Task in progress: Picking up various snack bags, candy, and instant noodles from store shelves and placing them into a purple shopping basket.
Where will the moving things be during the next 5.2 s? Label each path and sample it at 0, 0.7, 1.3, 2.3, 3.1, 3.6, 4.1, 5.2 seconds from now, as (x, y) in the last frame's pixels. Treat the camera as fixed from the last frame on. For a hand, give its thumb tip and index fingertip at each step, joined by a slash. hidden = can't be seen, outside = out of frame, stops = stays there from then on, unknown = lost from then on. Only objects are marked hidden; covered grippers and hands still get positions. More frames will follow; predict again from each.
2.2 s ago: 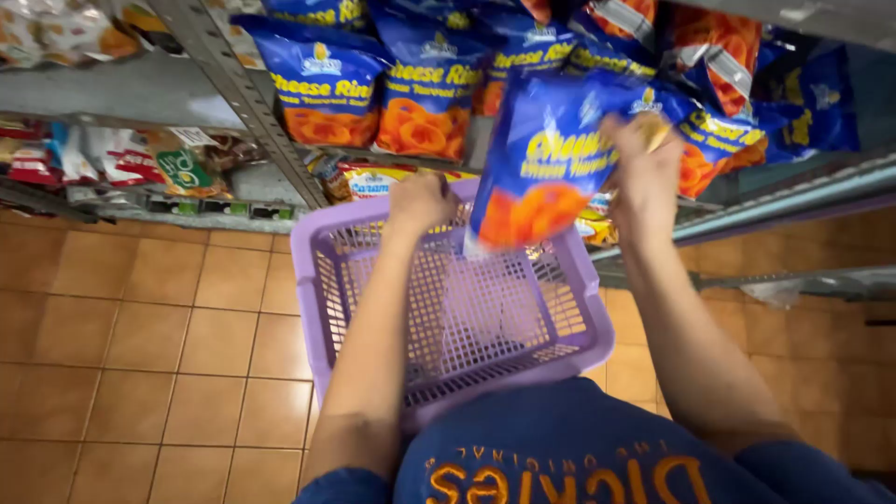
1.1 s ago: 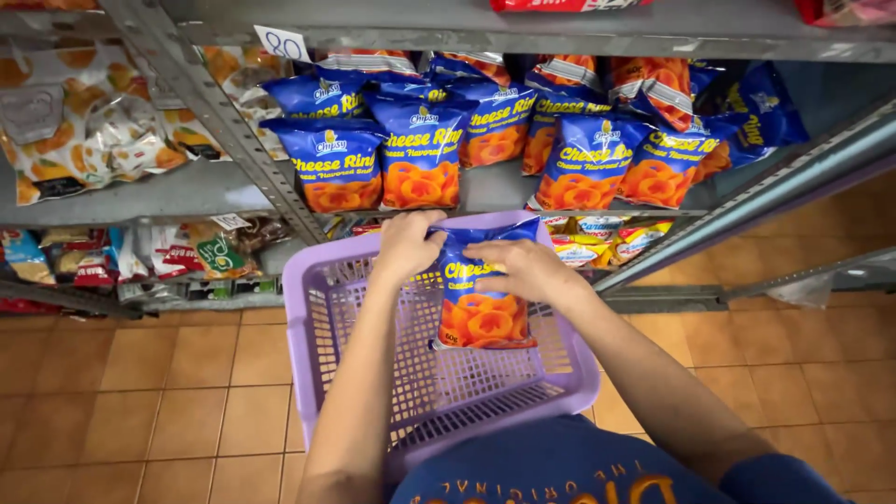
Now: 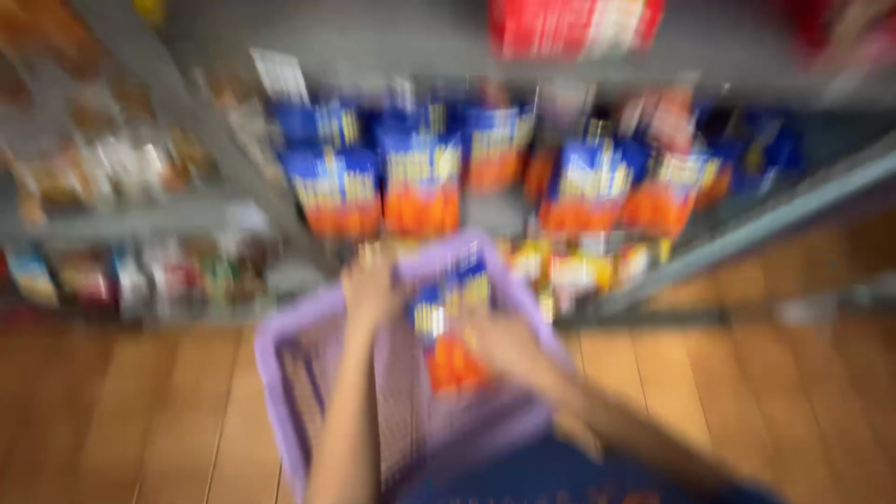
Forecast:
purple plastic shopping basket: (413, 364) (407, 274) (416, 309) (435, 286) (465, 306) (463, 314) (449, 319) (445, 325)
blue Cheese Ring snack bag: (455, 325) (464, 319) (472, 312) (493, 297) (520, 313) (514, 310) (502, 292) (498, 291)
red UKF fruit candy bag: (574, 25) (574, 25) (574, 25) (574, 25) (574, 25) outside (577, 97) (429, 358)
left hand: (413, 297)/(393, 260) (436, 259)/(417, 230) (435, 258)/(418, 228) (463, 245)/(449, 210) (496, 258)/(485, 220) (480, 240)/(461, 212) (445, 196)/(436, 206) (415, 180)/(420, 215)

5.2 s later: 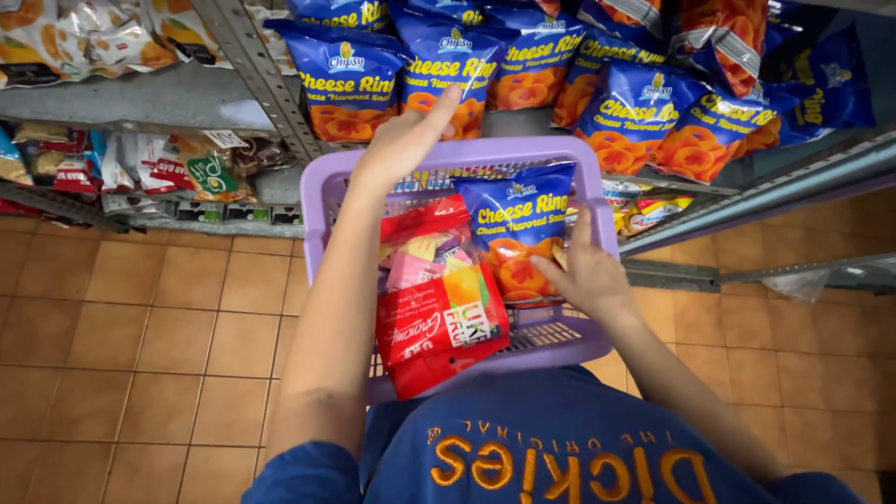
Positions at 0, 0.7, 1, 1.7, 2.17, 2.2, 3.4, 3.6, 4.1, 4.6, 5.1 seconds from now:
purple plastic shopping basket: (459, 263) (458, 261) (461, 278) (442, 284) (401, 312) (400, 314) (325, 366) (321, 370) (292, 310) (265, 283) (219, 301)
blue Cheese Ring snack bag: (521, 234) (507, 250) (497, 258) (481, 252) (433, 263) (432, 264) (332, 317) (316, 329) (291, 268) (276, 241) (231, 268)
red UKF fruit candy bag: (437, 294) (428, 314) (403, 321) (403, 317) (379, 357) (380, 359) (295, 420) (275, 444) (248, 364) (218, 318) (161, 320)
left hand: (449, 92)/(447, 137) (444, 151)/(447, 145) (424, 168)/(432, 163) (407, 180)/(406, 174) (348, 224)/(337, 223) (345, 228)/(334, 227) (221, 344)/(176, 336) (201, 430)/(121, 456) (188, 386)/(207, 377) (163, 357)/(166, 349) (167, 355)/(169, 338)
right hand: (537, 259)/(589, 206) (533, 258)/(539, 221) (436, 374)/(407, 330) (444, 324)/(431, 305) (416, 341)/(397, 324) (415, 343)/(396, 327) (397, 275)/(387, 270) (380, 279)/(371, 274) (350, 227)/(345, 226) (356, 205)/(359, 198) (247, 239)/(266, 232)

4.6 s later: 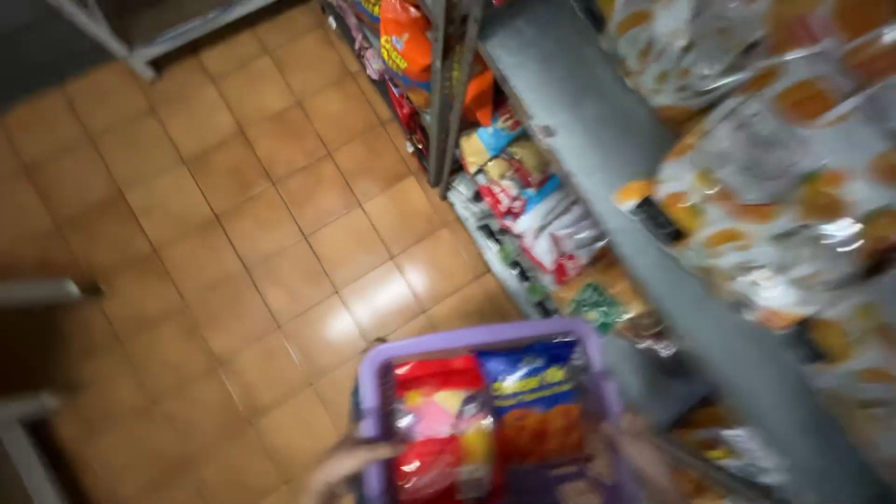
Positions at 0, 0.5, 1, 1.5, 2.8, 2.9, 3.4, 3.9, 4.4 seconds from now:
purple plastic shopping basket: (490, 420) (437, 373) (443, 326) (448, 332) (450, 363) (461, 351) (461, 399) (482, 406) (487, 446)
blue Cheese Ring snack bag: (536, 403) (473, 362) (471, 327) (473, 335) (510, 356) (525, 344) (571, 360) (629, 381) hidden
red UKF fruit candy bag: (444, 427) (398, 359) (417, 313) (424, 320) (355, 308) (354, 289) (395, 378) (416, 380) (424, 405)
white and green seaweed snack three-pack: hidden (509, 274) (509, 274) (509, 274) (393, 367) (399, 360) (503, 438) (512, 458) (545, 486)
left hand: (396, 443)/(391, 410) (358, 359)/(371, 344) (387, 305)/(400, 297) (399, 311)/(413, 299) (332, 378)/(355, 343) (333, 376)/(360, 340) (338, 393)/(372, 352) (356, 394)/(389, 356) (358, 407)/(398, 374)
right hand: (602, 422)/(607, 414) (512, 364)/(525, 368) (524, 304)/(533, 312) (508, 285)/(520, 301) (401, 472)/(426, 431) (405, 474)/(441, 416) outside/(542, 457) (510, 479)/(561, 449) (454, 385)/(501, 344)

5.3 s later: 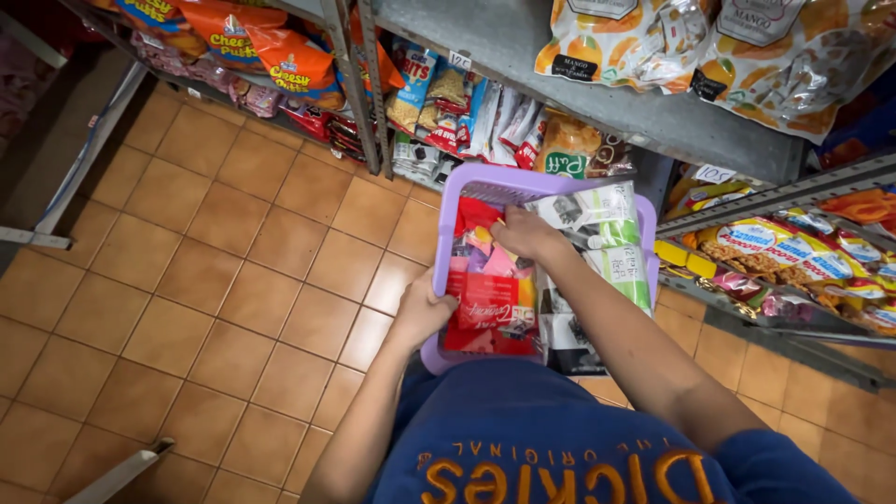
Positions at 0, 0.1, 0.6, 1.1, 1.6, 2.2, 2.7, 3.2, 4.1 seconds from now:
purple plastic shopping basket: (540, 273) (541, 273) (517, 267) (538, 263) (529, 264) (516, 249) (533, 246) (510, 252) (424, 227)
red UKF fruit candy bag: (490, 277) (493, 277) (465, 287) (484, 327) (498, 320) (484, 319) (505, 311) (480, 310) (404, 291)
white and green seaweed snack three-pack: (595, 273) (596, 273) (578, 254) (601, 265) (589, 274) (517, 242) (529, 225) (504, 229) (411, 203)
left hand: (450, 300)/(463, 263) (447, 302)/(461, 267) (431, 304)/(438, 274) (428, 299)/(440, 267) (431, 289)/(447, 263) (418, 284)/(432, 250) (439, 262)/(446, 224) (403, 272)/(413, 241) (327, 274)/(334, 246)
right hand: (496, 224)/(511, 207) (497, 223)/(509, 209) (482, 280)/(486, 267) (506, 352)/(498, 345) (592, 253)/(621, 221) (498, 222)/(464, 186) (516, 155)/(534, 124) (476, 160)/(507, 146) (370, 141)/(386, 110)

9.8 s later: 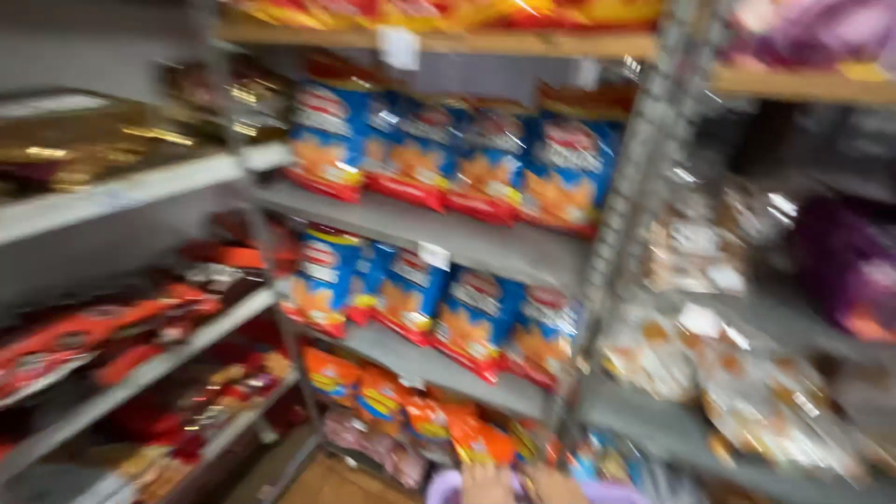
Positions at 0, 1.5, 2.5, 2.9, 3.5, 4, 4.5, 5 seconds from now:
purple plastic shopping basket: (532, 493) outside outside outside outside outside outside outside
left hand: (507, 485)/(498, 469) (566, 483)/(563, 464) (506, 478)/(500, 453) (465, 492)/(459, 471) outside outside outside outside

